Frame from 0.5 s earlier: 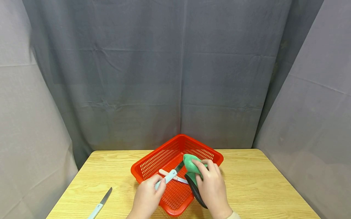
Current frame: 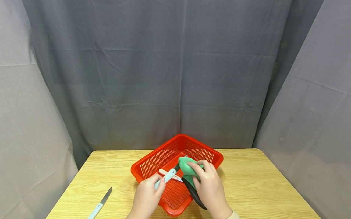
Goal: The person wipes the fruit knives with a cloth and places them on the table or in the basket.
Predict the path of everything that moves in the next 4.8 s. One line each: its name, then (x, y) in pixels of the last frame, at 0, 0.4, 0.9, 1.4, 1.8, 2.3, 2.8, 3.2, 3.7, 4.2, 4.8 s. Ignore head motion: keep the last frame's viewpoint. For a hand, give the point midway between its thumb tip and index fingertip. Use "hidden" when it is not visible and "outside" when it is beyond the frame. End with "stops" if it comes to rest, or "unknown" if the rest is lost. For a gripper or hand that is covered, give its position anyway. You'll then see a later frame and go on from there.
green cloth with black edge: (189, 173) (187, 175) (187, 175) (192, 173) (196, 171) (191, 173) (187, 176) (188, 175) (193, 173) (198, 171) (189, 174)
right hand: (196, 167) (193, 169) (193, 170) (198, 166) (202, 164) (197, 167) (193, 171) (195, 169) (200, 167) (204, 164) (196, 168)

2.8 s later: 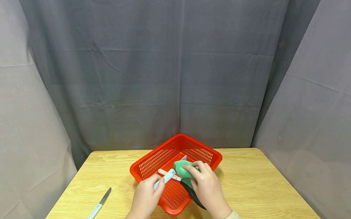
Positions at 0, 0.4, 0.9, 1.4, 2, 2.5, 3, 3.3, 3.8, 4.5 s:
green cloth with black edge: (185, 175) (187, 175) (192, 172) (197, 171) (188, 174) (185, 176) (189, 175) (192, 173) (196, 171) (195, 170)
right hand: (192, 171) (194, 168) (198, 166) (203, 164) (195, 168) (191, 171) (195, 168) (198, 166) (202, 164) (201, 164)

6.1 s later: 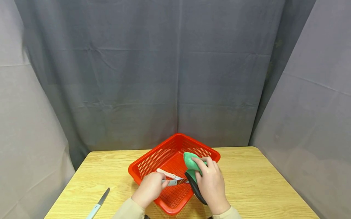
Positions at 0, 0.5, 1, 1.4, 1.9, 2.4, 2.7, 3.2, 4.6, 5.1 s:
left hand: (172, 182) (173, 185) (171, 184) (171, 182) (170, 173) (165, 171) (160, 172) (147, 174) unknown

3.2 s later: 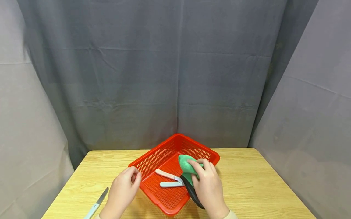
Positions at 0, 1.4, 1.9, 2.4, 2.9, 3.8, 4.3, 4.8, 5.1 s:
fruit knife with light blue handle: (96, 206) hidden hidden hidden (111, 182) (134, 169) (144, 170) (149, 171) (152, 172)

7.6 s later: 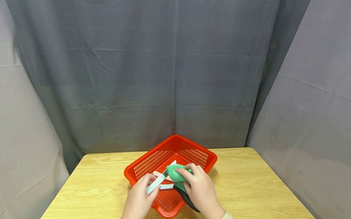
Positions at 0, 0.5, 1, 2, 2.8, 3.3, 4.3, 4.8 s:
green cloth with black edge: hidden (178, 179) (180, 178) (186, 175) (184, 176) (179, 180) (182, 177) (186, 176)

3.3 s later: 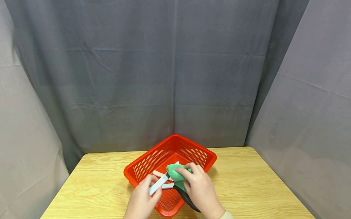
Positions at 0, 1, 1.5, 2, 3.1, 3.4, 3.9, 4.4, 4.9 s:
green cloth with black edge: (179, 179) (182, 177) (185, 176) (186, 174) (181, 178) (179, 179) (184, 176) stops
right hand: (185, 173) (188, 171) (191, 168) (193, 167) unknown

